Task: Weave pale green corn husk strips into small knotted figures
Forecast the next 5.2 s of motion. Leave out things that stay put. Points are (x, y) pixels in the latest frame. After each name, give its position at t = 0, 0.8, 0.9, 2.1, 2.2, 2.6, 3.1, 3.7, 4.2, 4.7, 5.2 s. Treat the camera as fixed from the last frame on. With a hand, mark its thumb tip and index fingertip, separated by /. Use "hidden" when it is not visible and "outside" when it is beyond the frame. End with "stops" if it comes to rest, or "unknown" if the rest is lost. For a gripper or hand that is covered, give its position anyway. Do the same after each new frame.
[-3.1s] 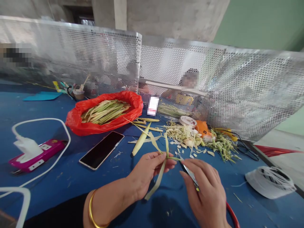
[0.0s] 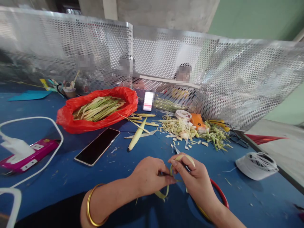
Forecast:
pale green woven corn husk strips: (171, 175) (157, 154) (156, 154) (164, 161) (161, 158) (161, 159) (167, 166) (168, 162) (166, 157) (162, 154) (165, 158)
left hand: (177, 180)/(171, 183) (160, 148)/(165, 153) (159, 148)/(164, 151) (164, 153)/(171, 160) (161, 149)/(167, 155) (163, 153)/(166, 158) (170, 165)/(172, 170) (173, 169)/(175, 162) (170, 160)/(168, 159) (166, 153)/(165, 153) (168, 161)/(168, 161)
right hand: (172, 160)/(172, 171) (165, 181)/(160, 182) (164, 180)/(158, 182) (165, 161)/(168, 170) (164, 160)/(168, 173) (172, 168)/(164, 167) (170, 161)/(173, 171) (172, 157)/(175, 168) (171, 155)/(173, 164) (174, 160)/(165, 157) (175, 159)/(180, 170)

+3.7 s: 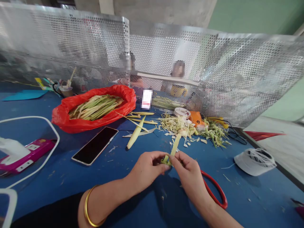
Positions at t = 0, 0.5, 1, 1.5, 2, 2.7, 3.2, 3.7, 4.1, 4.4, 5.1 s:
pale green woven corn husk strips: (167, 160) (164, 155) (161, 152) (163, 156) (164, 157) (164, 157) (166, 160) (174, 184) (174, 180) (169, 174) (162, 157)
left hand: (172, 167)/(174, 160) (168, 158)/(166, 157) (164, 151)/(164, 151) (166, 159)/(166, 159) (165, 160)/(165, 159) (165, 163)/(166, 164) (165, 165)/(165, 171) (170, 190)/(175, 197) (180, 189)/(179, 193) (177, 180)/(177, 187) (167, 156)/(171, 155)
right hand: (170, 155)/(173, 166) (169, 153)/(171, 162) (172, 158)/(164, 155) (173, 157)/(178, 168) (172, 164)/(179, 174) (167, 161)/(170, 171) (168, 158)/(172, 164) (172, 150)/(176, 160) (175, 147)/(177, 155) (172, 154)/(171, 159) (172, 153)/(170, 159)

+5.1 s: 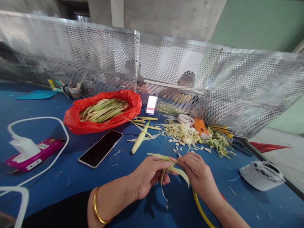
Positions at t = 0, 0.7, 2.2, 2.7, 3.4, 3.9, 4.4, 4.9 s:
pale green woven corn husk strips: (168, 163) (167, 157) (165, 158) (176, 185) (178, 193) (167, 166) (170, 172) (168, 159)
left hand: (173, 163)/(177, 162) (175, 164)/(175, 154) (167, 156)/(167, 154) (181, 177)/(183, 188) (185, 197)/(189, 207) (172, 158)/(175, 168) (175, 174)/(176, 180) (170, 155)/(173, 159)
right hand: (178, 161)/(176, 166) (168, 169)/(167, 180) (176, 169)/(178, 180) (193, 151)/(172, 168) (174, 168)/(180, 178) (174, 168)/(172, 169) (183, 162)/(178, 170) (204, 161)/(201, 154)

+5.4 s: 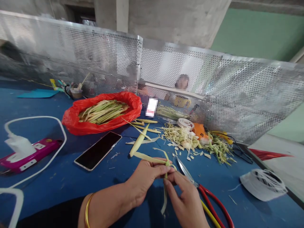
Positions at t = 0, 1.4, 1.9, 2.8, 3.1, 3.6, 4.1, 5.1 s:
pale green woven corn husk strips: (167, 164) (167, 170) (170, 170) (166, 164) (165, 163) (165, 161) (165, 161) (172, 183)
left hand: (175, 170)/(172, 165) (177, 171)/(168, 175) (175, 172)/(174, 179) (169, 157)/(172, 166) (171, 164)/(171, 167) (173, 164)/(171, 162) (171, 164)/(171, 163) (176, 186)/(179, 191)
right hand: (167, 179)/(168, 189) (174, 179)/(180, 195) (173, 168)/(173, 179) (172, 170)/(170, 174) (175, 172)/(175, 184) (165, 181)/(165, 188) (175, 176)/(174, 186) (177, 165)/(176, 166)

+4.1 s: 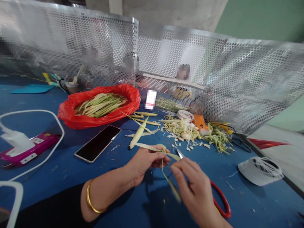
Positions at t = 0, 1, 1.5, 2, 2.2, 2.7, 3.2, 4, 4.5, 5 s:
pale green woven corn husk strips: (164, 151) (170, 172) (171, 178) (172, 179) (168, 164) (164, 158) (171, 161) (176, 157) (174, 159) (174, 166)
left hand: (169, 154)/(169, 153) (175, 175)/(177, 179) (177, 183)/(171, 194) (178, 190)/(175, 200) (170, 155)/(176, 170) (166, 155)/(169, 160) (175, 164)/(176, 163) (183, 165)/(177, 169) (181, 166)/(178, 174) (178, 177)/(165, 183)
right hand: (174, 166)/(172, 174) (176, 155)/(175, 156) (168, 167)/(170, 176) (171, 166)/(170, 173) (187, 153)/(182, 156) (170, 164)/(173, 178) (171, 158)/(165, 157) (174, 155)/(176, 165) (174, 155)/(172, 165) (175, 157)/(173, 166)

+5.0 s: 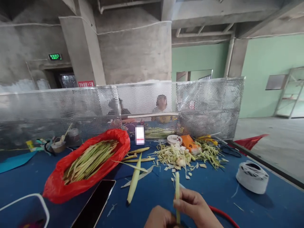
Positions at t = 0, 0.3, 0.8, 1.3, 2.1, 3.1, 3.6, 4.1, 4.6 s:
pale green woven corn husk strips: (178, 209) (166, 199) (157, 190) (165, 204) (172, 203) (162, 192) (172, 201) (172, 201) (166, 194)
left hand: (186, 223)/outside (170, 191)/(174, 204) (158, 180)/(164, 184) (170, 191)/(175, 200) (173, 195)/(172, 196) (166, 190)/(165, 190) (176, 200)/(176, 200) (178, 203)/(177, 203) (170, 192)/(168, 194)
right hand: (174, 198)/(177, 210) (177, 224)/(167, 222) outside/(163, 220) outside (175, 197)/(179, 207) (177, 198)/(173, 184) (176, 196)/(177, 204) (174, 196)/(183, 207) (177, 199)/(173, 203)

